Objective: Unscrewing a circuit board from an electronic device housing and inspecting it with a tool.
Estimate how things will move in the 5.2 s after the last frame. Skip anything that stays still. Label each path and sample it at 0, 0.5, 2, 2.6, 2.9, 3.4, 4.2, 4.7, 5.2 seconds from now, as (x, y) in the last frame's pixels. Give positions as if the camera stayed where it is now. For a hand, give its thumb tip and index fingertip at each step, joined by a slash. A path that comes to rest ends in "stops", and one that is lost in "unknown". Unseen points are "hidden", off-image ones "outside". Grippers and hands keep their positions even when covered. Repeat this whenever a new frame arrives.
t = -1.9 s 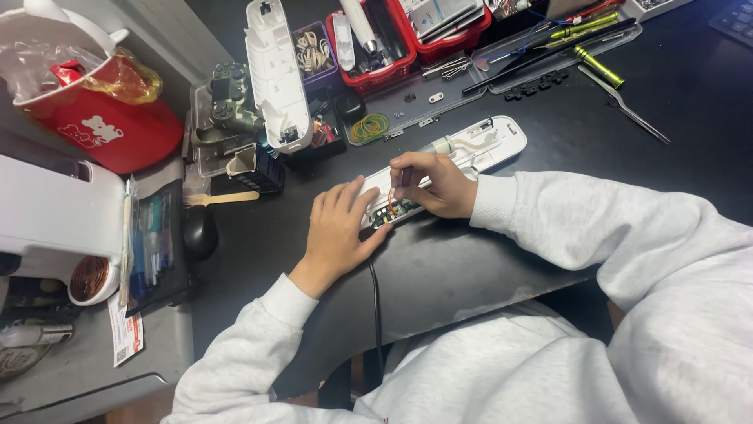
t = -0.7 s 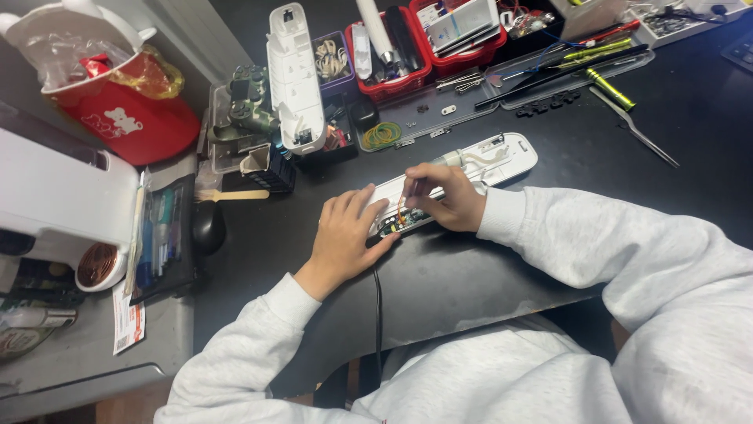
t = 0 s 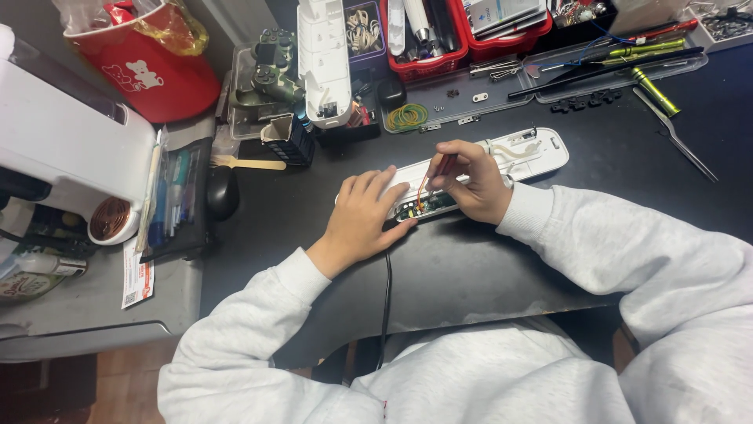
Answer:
red-handled screwdriver: (442, 171) (440, 179) (434, 180) stops
right hand: (432, 178)/(437, 145) (426, 192)/(432, 157) (420, 192)/(418, 153) (424, 183)/(417, 147) (421, 187)/(414, 154) (424, 187)/(420, 157) (425, 188)/(418, 162) (425, 188)/(415, 165) (425, 189)/(424, 161)

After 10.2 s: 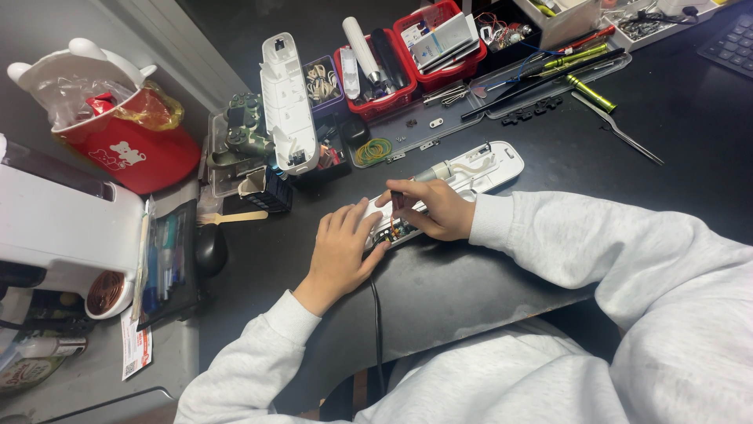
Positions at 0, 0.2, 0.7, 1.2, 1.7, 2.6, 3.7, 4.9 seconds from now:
right hand: (397, 210)/(383, 179) (397, 210)/(382, 183) (403, 209)/(388, 194) (398, 216)/(392, 198) (397, 216)/(388, 195) (400, 215)/(387, 193) (399, 211)/(390, 188) (399, 218)/(393, 200)

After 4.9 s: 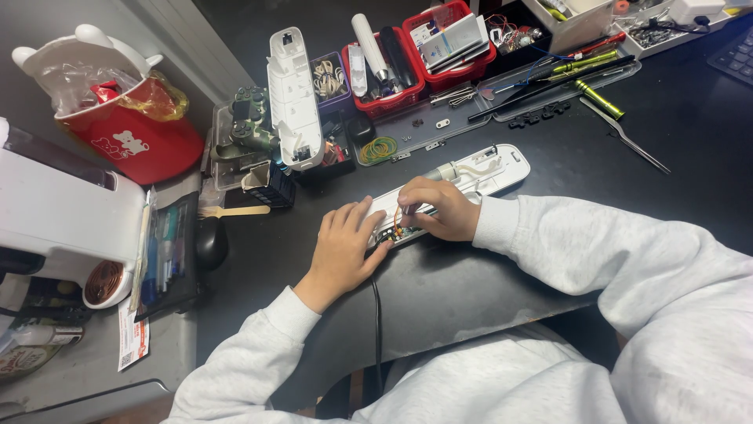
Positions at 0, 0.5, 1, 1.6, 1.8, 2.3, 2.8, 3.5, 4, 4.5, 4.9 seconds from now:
right hand: (403, 218)/(399, 199) (402, 210)/(391, 179) (407, 209)/(395, 192) (402, 220)/(397, 202) (401, 218)/(397, 200) (401, 216)/(391, 191) (406, 214)/(395, 197) (405, 222)/(402, 203) (402, 217)/(391, 195) (410, 213)/(399, 202) (402, 222)/(400, 202)

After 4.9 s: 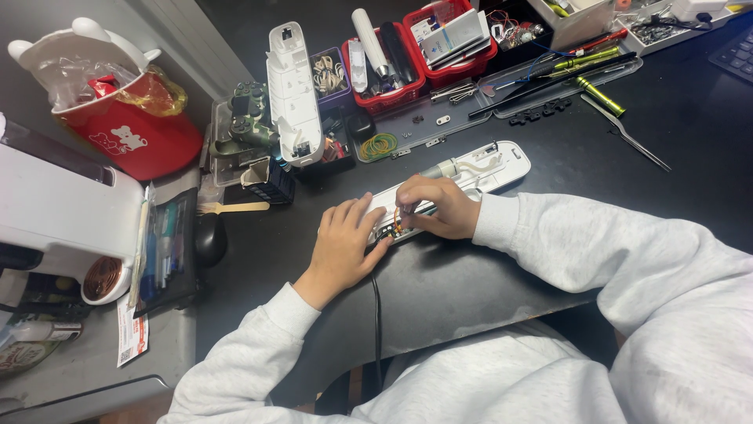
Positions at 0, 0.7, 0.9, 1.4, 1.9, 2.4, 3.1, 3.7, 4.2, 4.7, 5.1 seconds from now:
red-handled screwdriver: (407, 208) (408, 202) (406, 204) (394, 201) (387, 200) (396, 196) (410, 178) (406, 186) (416, 202) (406, 237) (406, 237)
left hand: (391, 240)/(383, 210) (391, 240)/(384, 210) (390, 240)/(384, 210) (391, 240)/(383, 210) (392, 240)/(384, 210) (392, 239)/(384, 209) (390, 239)/(382, 211) (387, 238)/(385, 232) (387, 241)/(384, 238) stops
right hand: (402, 218)/(400, 198) (404, 206)/(389, 179) (407, 205)/(392, 184) (396, 206)/(378, 184) (398, 198)/(377, 185) (403, 197)/(377, 178) (417, 169)/(397, 138) (412, 181)/(393, 154) (415, 204)/(390, 196) (395, 240)/(395, 233) (395, 242)/(394, 235)

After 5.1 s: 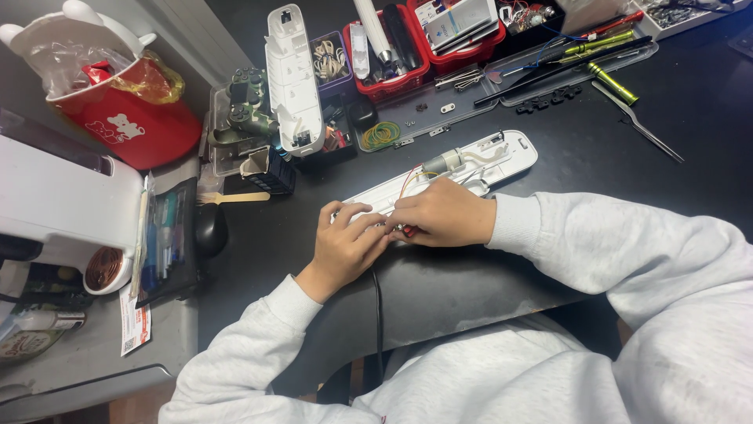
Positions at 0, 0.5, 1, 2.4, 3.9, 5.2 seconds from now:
red-handled screwdriver: (408, 230) (407, 225) (410, 220) hidden (399, 122) (507, 139)
left hand: (389, 231)/(384, 231) (393, 234)/(384, 231) (391, 231)/(388, 223) (382, 227)/(381, 222) (381, 223)/(379, 222) (365, 215)/(367, 214)
right hand: (398, 234)/(396, 227) (399, 232)/(400, 227) (401, 225)/(405, 222) (416, 111)/(414, 111) (400, 124)/(386, 126) (448, 220)/(443, 195)

